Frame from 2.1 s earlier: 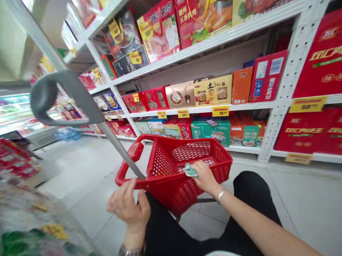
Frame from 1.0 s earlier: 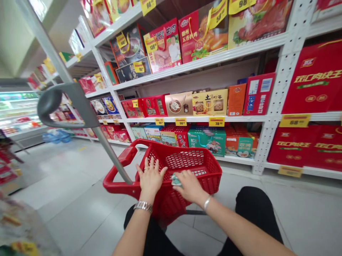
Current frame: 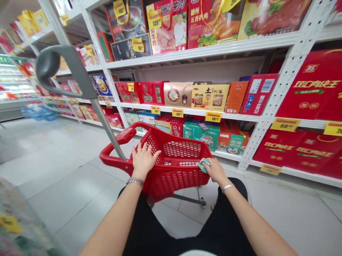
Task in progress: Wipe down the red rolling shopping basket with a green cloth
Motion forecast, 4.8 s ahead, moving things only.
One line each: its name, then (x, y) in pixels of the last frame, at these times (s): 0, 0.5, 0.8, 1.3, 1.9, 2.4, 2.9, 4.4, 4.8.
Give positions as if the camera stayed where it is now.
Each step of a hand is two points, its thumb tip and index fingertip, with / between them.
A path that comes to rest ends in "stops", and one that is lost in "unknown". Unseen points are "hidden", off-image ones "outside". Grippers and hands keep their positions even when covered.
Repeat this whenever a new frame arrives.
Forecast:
red rolling shopping basket: (168, 161) (178, 163) (180, 162) (176, 164) (171, 160) (168, 162) (163, 162) (170, 158) (177, 158)
green cloth: (204, 165) (204, 181) (177, 177) (192, 196) (193, 195) (204, 176) (168, 199) (168, 189) (175, 191)
left hand: (159, 150)/(151, 145) (163, 150)/(156, 148) (171, 153)/(165, 151) (160, 150)/(159, 148) (185, 170)/(180, 165) (186, 171)/(180, 165) (161, 168)/(157, 162) (154, 170)/(155, 161) (172, 175)/(167, 168)
right hand: (203, 163)/(203, 164) (208, 183)/(203, 174) (182, 180)/(178, 171) (199, 199)/(189, 187) (200, 196)/(188, 187) (208, 176)/(201, 171) (178, 201)/(168, 194) (176, 190)/(171, 186) (185, 195)/(178, 188)

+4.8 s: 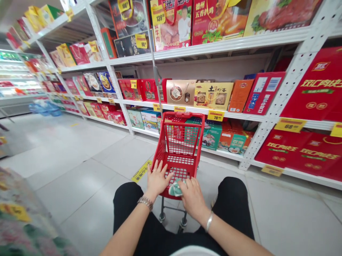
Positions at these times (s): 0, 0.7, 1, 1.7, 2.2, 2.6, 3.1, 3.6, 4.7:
red rolling shopping basket: (177, 156) (179, 168) (181, 166) (178, 162) (183, 163) (187, 163) (184, 165) (181, 164) (171, 151)
green cloth: (175, 188) (200, 160) (200, 146) (167, 177) (206, 160) (225, 150) (183, 168) (189, 180) (169, 175)
left hand: (172, 173)/(167, 165) (160, 182)/(161, 171) (161, 180)/(161, 171) (159, 174)/(159, 164) (150, 167)/(151, 160) (154, 163)/(154, 158) (146, 158)/(145, 154) (172, 161)/(176, 158) (166, 160)/(166, 147)
right hand: (185, 193)/(178, 185) (206, 160)/(197, 157) (202, 146)/(198, 145) (171, 179)/(165, 173) (215, 161)/(205, 156) (230, 152)/(226, 147) (189, 172)/(183, 166) (201, 182)/(189, 178) (179, 177)/(166, 169)

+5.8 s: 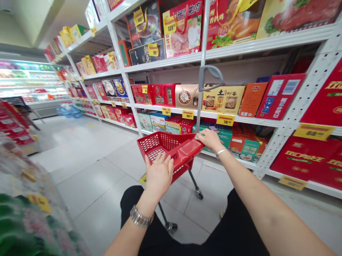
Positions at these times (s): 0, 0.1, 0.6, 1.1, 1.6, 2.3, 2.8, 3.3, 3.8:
red rolling shopping basket: (168, 155) (169, 155) (167, 164) (174, 162) (177, 167) (184, 163) (185, 164) (177, 168) (172, 168)
green cloth: (198, 136) (198, 136) (196, 150) (180, 174) (182, 202) (182, 199) (177, 168) (200, 164) (191, 172)
left hand: (172, 160)/(172, 158) (171, 161)/(172, 158) (146, 166)/(150, 161) (158, 169)/(160, 153) (161, 171)/(164, 155) (168, 166)/(170, 157) (151, 165)/(155, 158) (115, 160)/(118, 155) (170, 159)/(164, 152)
right hand: (199, 135)/(198, 138) (198, 135)/(199, 138) (194, 148)/(197, 151) (174, 180)/(179, 179) (182, 212)/(179, 204) (184, 203)/(181, 198) (178, 166)/(175, 164) (200, 163)/(200, 164) (191, 173)/(191, 171)

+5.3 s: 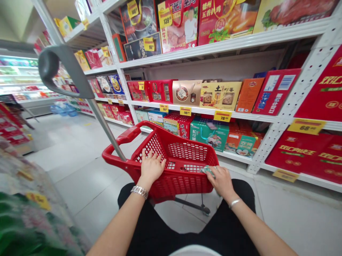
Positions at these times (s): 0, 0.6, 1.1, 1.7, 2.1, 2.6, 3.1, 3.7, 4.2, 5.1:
red rolling shopping basket: (171, 162) (172, 161) (173, 159) (171, 158) (169, 161) (170, 161) (174, 159) (176, 154) (175, 156) (172, 154)
green cloth: (207, 171) (170, 166) (198, 169) (193, 174) (168, 198) (193, 182) (198, 178) (176, 178) (173, 183) hidden
left hand: (165, 159)/(163, 158) (163, 155)/(158, 159) (165, 152)/(160, 157) (158, 148)/(156, 152) (167, 163)/(163, 161) (162, 157)/(162, 158) (187, 181)/(182, 176) (169, 167)/(165, 168) (166, 170)/(165, 170) (165, 170)/(163, 172)
right hand: (206, 172)/(205, 169) (168, 168)/(172, 166) (198, 173)/(198, 168) (193, 177)/(194, 173) (164, 204)/(166, 194) (197, 188)/(192, 183) (201, 183)/(197, 178) (178, 185)/(174, 178) (174, 189)/(171, 183) (175, 170)/(179, 171)

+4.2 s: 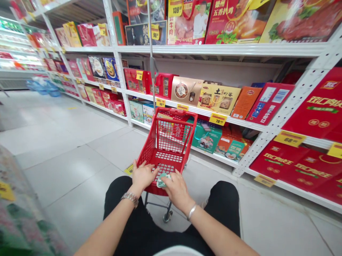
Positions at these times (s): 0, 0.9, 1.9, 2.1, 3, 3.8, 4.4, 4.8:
green cloth: (162, 181) hidden (155, 166) (182, 151) (170, 157) (207, 135) (199, 145) (202, 151)
left hand: (156, 167)/(155, 167) (155, 166)/(152, 168) (146, 165)/(152, 161) (146, 165)/(150, 163) (145, 165)/(141, 165) (139, 157)/(139, 157) (147, 155)/(152, 152) unknown
right hand: (163, 186)/(160, 181) (165, 167)/(170, 169) (153, 172)/(154, 168) (182, 153)/(181, 152) (168, 160)/(168, 159) (205, 135)/(205, 135) (193, 149)/(194, 150) (206, 151)/(202, 151)

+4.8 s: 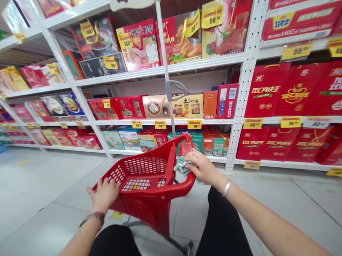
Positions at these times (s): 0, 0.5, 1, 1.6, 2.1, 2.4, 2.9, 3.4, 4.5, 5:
red rolling shopping basket: (147, 183) (138, 181) (133, 181) (133, 180) (125, 184) (125, 183) (125, 180) (131, 181) (138, 181) (148, 182)
green cloth: (183, 165) (147, 183) (163, 152) (146, 168) (133, 189) (147, 186) (130, 195) (170, 174) (145, 192) (160, 178)
right hand: (186, 164)/(183, 165) (146, 189)/(144, 188) (163, 149)/(162, 149) (150, 161)/(150, 164) (136, 184)/(133, 184) (147, 181)/(142, 181) (134, 196)/(128, 194) (173, 172)/(169, 168) (140, 175)/(140, 183) (155, 172)/(156, 176)

